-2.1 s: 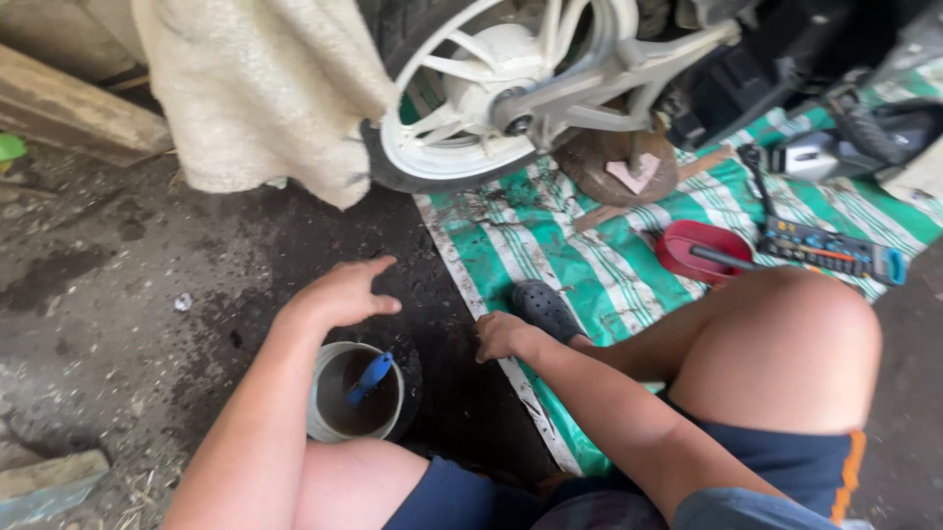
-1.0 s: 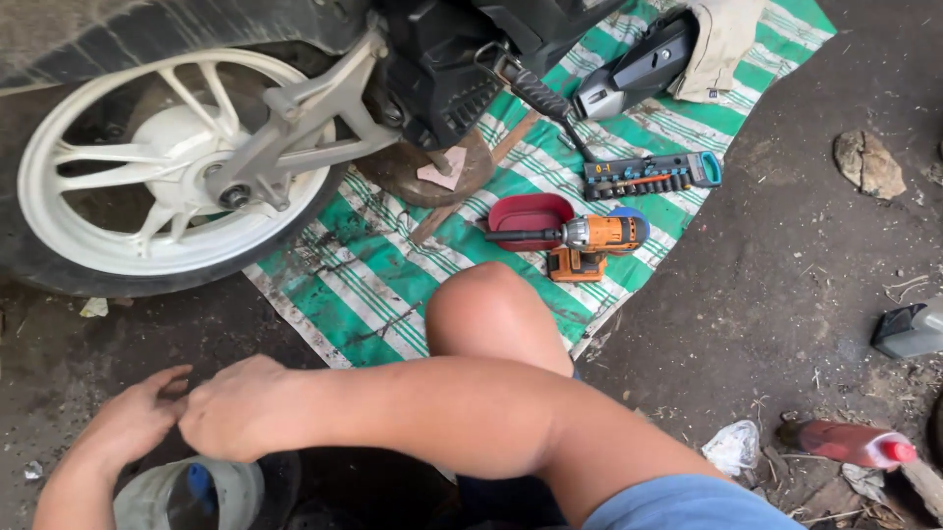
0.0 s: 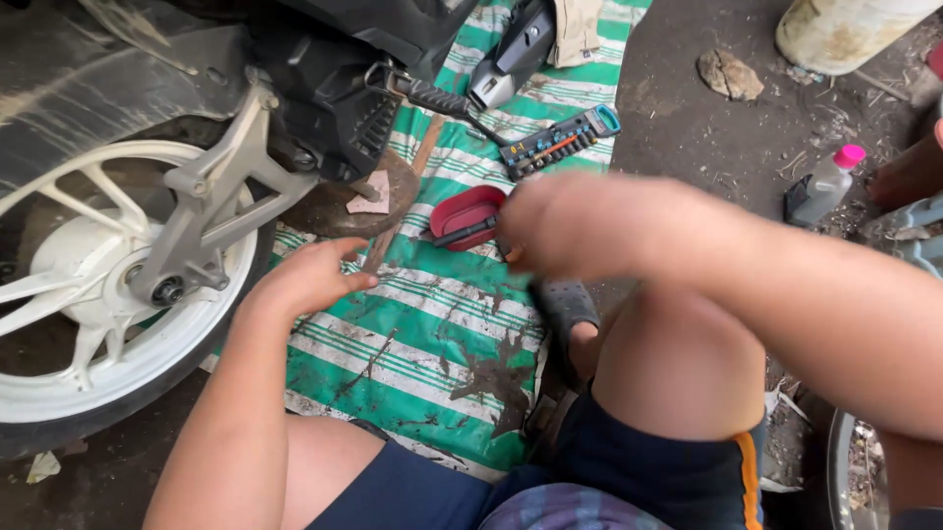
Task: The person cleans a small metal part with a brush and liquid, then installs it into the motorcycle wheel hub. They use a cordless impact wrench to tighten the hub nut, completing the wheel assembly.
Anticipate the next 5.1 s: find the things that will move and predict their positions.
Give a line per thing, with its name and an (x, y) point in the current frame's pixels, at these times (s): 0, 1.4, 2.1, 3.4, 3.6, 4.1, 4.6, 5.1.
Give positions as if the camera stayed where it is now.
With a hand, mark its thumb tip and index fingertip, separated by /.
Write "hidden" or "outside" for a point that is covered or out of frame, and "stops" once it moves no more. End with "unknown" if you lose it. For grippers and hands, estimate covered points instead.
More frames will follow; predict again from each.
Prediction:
socket set rail with teal handle: (560, 140) (560, 140) (534, 137) (533, 123) (533, 123) (536, 128) (535, 136) (511, 80)
small orange-handled brush: (550, 152) (550, 152) (550, 152) (497, 64) (486, 46) outside stops
large black socket: hidden (494, 196) (494, 196) (494, 196) (494, 196) (494, 196) (489, 196) (478, 114)
left hand: (368, 284)/(359, 252) (434, 244)/(435, 235) (473, 176)/(473, 176) (475, 187)/(474, 189) (477, 186)/(475, 189) (475, 185)/(472, 187) (481, 180)/(479, 180) (492, 109)/(472, 92)
right hand: (513, 261)/(531, 251) (554, 104)/(545, 95) (502, 169)/(493, 154) (503, 147)/(507, 149) (509, 174)/(516, 172) (504, 152)/(502, 148) (495, 174)/(494, 159) (499, 97)/(501, 89)

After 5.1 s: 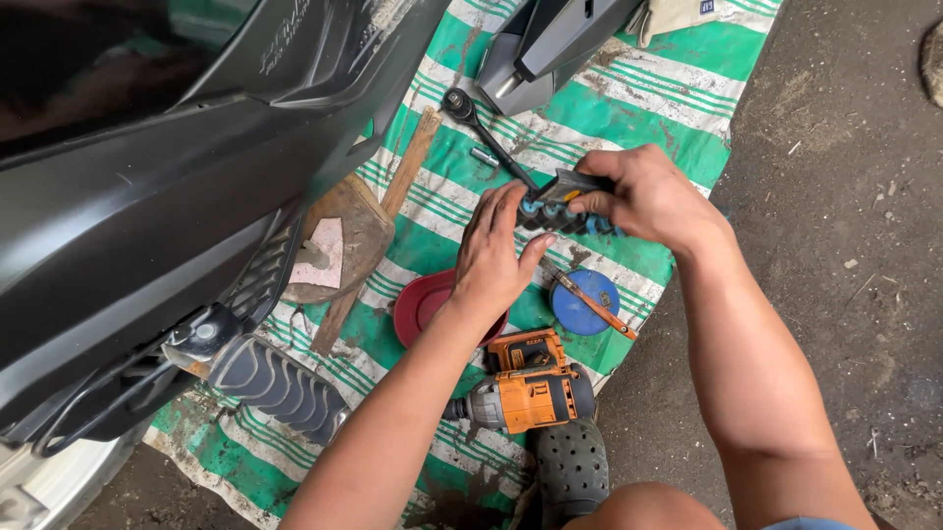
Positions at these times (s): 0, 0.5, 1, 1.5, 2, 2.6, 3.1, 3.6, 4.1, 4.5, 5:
orange cordless impact wrench: (530, 399) (530, 399) (530, 399) (530, 399) (530, 399) (530, 399) (530, 399) (530, 399) (557, 402) (543, 407) (555, 381)
socket set rail with teal handle: (601, 202) (608, 248) (600, 266) (622, 301) (681, 311) (596, 232) (566, 301) stops
small orange-handled brush: (589, 302) (589, 302) (589, 302) (589, 302) (589, 302) (589, 302) (545, 339) (564, 356) stops
black socket extension bar: (451, 409) (451, 409) (451, 409) (451, 409) (451, 409) (451, 409) (451, 409) (442, 417) (358, 446) (376, 437) (425, 402)
large black socket: (528, 216) (528, 248) (529, 290) (557, 313) (515, 395) (475, 475) (380, 503) hidden hidden hidden hidden
left hand: (552, 234)/(523, 187) (574, 268)/(541, 249) (568, 280)/(555, 256) (599, 324)/(577, 291) (537, 338)/(537, 302) (487, 510)/(492, 468) (380, 528)/(388, 520) (434, 429)/(417, 393) (348, 420)/(347, 425) (367, 414)/(366, 411) (419, 373)/(421, 361)
right hand: (570, 211)/(578, 193) (579, 268)/(581, 252) (581, 285)/(588, 259) (572, 327)/(580, 298) (629, 320)/(641, 307) (521, 274)/(513, 255) (595, 321)/(603, 312) (559, 452)/(571, 396) (522, 447)/(520, 395) (546, 455)/(527, 386) (558, 426)/(557, 395)

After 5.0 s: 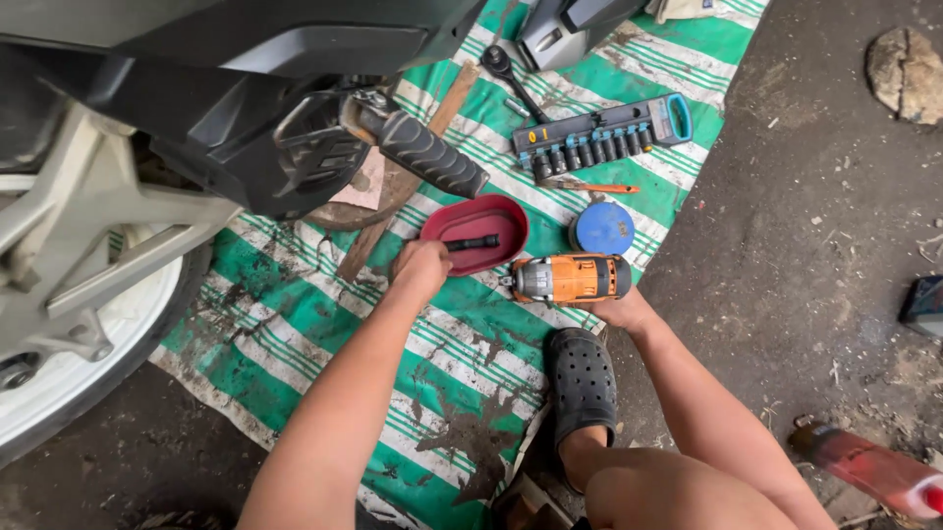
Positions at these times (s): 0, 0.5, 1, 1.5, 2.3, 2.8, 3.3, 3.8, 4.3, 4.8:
orange cordless impact wrench: (572, 278) (557, 277) (284, 446) (293, 517) (291, 436) (340, 354) (315, 377) (292, 432) outside (370, 451)
black socket extension bar: (469, 243) (456, 225) stops
large black socket: hidden hidden outside outside (43, 383) (71, 315) (96, 303) outside outside outside
left hand: (446, 266)/(446, 263) (328, 414)/(328, 414) outside outside outside/(33, 360) (53, 306)/(91, 314) (76, 292)/(101, 301) outside outside outside
right hand: (576, 306)/(577, 277) (546, 340)/(543, 319) outside outside outside/(237, 516) (299, 467)/(289, 420) (280, 481)/(264, 437) (246, 527)/(220, 509) outside (272, 483)/(248, 453)

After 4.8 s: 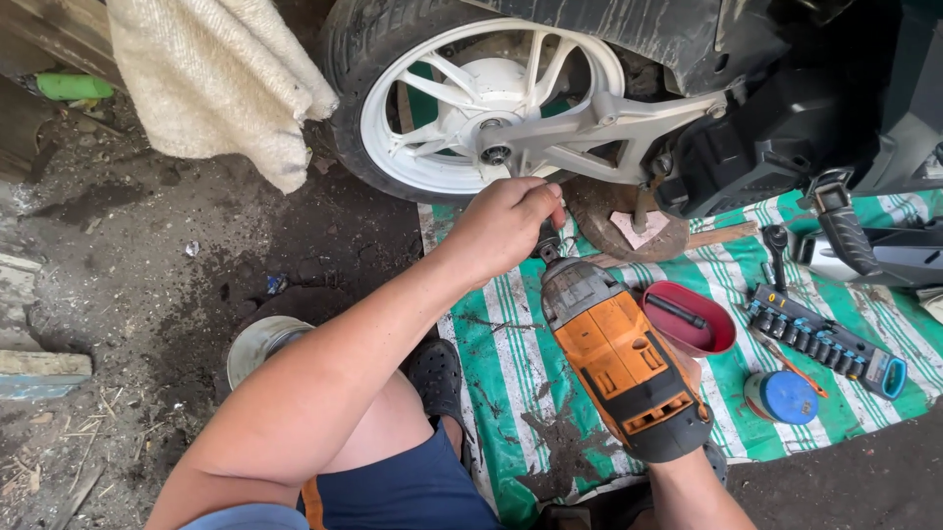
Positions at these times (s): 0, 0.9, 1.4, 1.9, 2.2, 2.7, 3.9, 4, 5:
orange cordless impact wrench: (619, 358) (587, 338) (533, 267) (522, 237) (528, 237) (519, 233) (524, 238) (523, 237) (517, 241)
large black socket: (547, 240) (526, 250) (513, 200) (508, 170) (513, 172) (508, 162) (505, 167) (505, 167) (499, 176)
left hand: (545, 186)/(562, 226) (522, 183)/(530, 223) (484, 167)/(501, 202) (485, 153)/(515, 174) (494, 152)/(520, 171) (513, 171)/(509, 179) (530, 183)/(518, 182) stops
right hand: (570, 321)/(576, 295) (575, 343)/(584, 316) (522, 287)/(537, 254) (513, 241)/(523, 218) (515, 244)/(522, 221) (507, 233)/(521, 207) (517, 230)/(528, 203) (518, 229)/(528, 202) (506, 257)/(531, 213)

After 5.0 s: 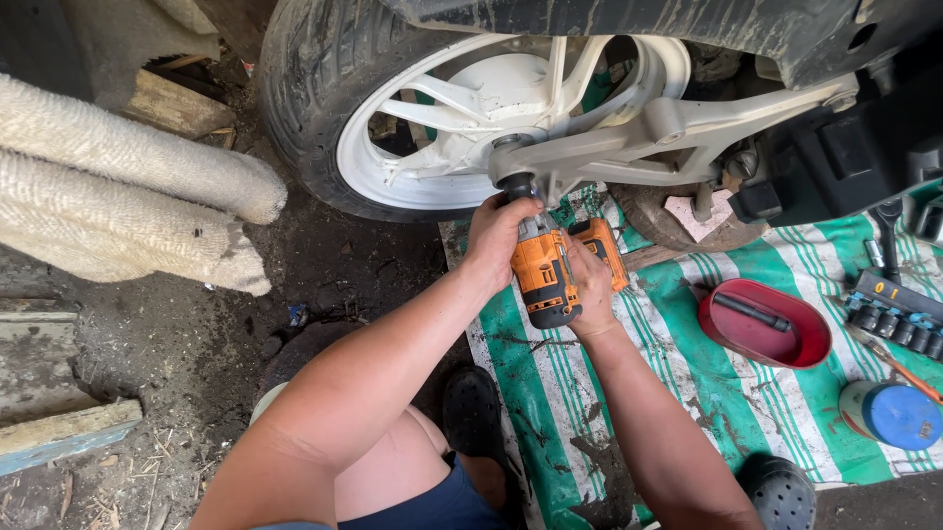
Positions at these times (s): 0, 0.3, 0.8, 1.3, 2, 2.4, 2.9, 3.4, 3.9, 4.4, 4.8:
left hand: (550, 205)/(532, 196) (549, 204)/(531, 197) (549, 204)/(533, 198) (546, 201)/(527, 198) (566, 214)/(531, 212) (565, 215)/(528, 212) (561, 219)/(525, 214) (546, 203)/(521, 208) (403, 198)/(382, 136) (415, 210)/(390, 147) (423, 213)/(394, 145)
right hand: (532, 287)/(559, 228) (530, 285)/(558, 229) (532, 283)/(558, 227) (553, 252)/(553, 218) (558, 249)/(548, 225) (549, 254)/(551, 223) (543, 260)/(548, 230) (537, 253)/(540, 224) (516, 286)/(546, 219) (514, 284)/(542, 219) (518, 276)/(542, 220)

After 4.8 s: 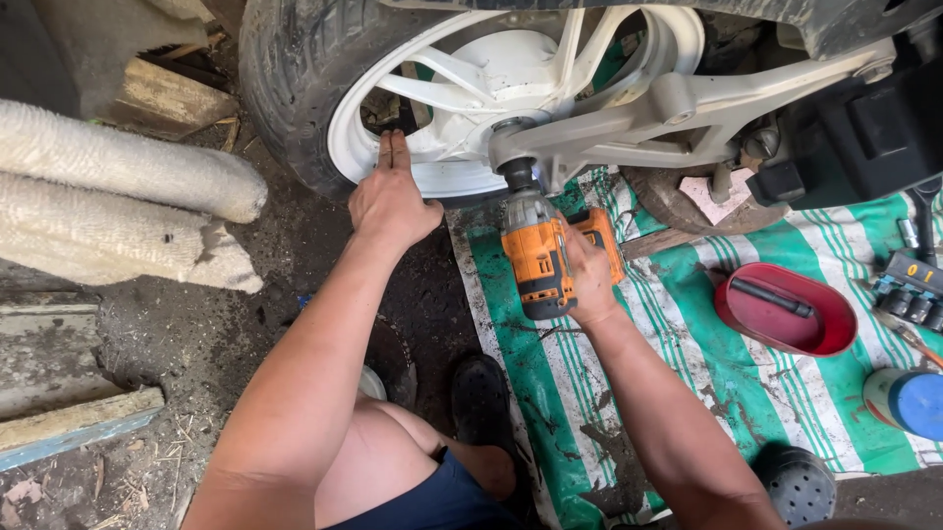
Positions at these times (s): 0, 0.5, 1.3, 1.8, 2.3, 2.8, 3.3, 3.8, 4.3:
orange cordless impact wrench: (538, 259) (537, 256) (540, 254) (536, 249) (645, 323) (781, 478) outside outside (850, 409)
large black socket: (520, 175) (518, 176) (521, 170) (514, 160) (590, 277) (611, 312) (643, 365) (601, 337) (639, 355)
left hand: (428, 204)/(396, 134) (426, 203)/(395, 137) (429, 208)/(396, 137) (502, 186)/(496, 185) (622, 261)/(608, 254) (719, 479)/(752, 393) (706, 400)/(683, 354) (605, 355)/(626, 313) (642, 363)/(649, 347)
right hand: (528, 267)/(552, 208) (526, 259)/(539, 210) (535, 254)/(553, 205) (529, 262)/(556, 206) (624, 360)/(630, 346) outside/(718, 512) outside (932, 454)/outside (833, 415)/(848, 387)

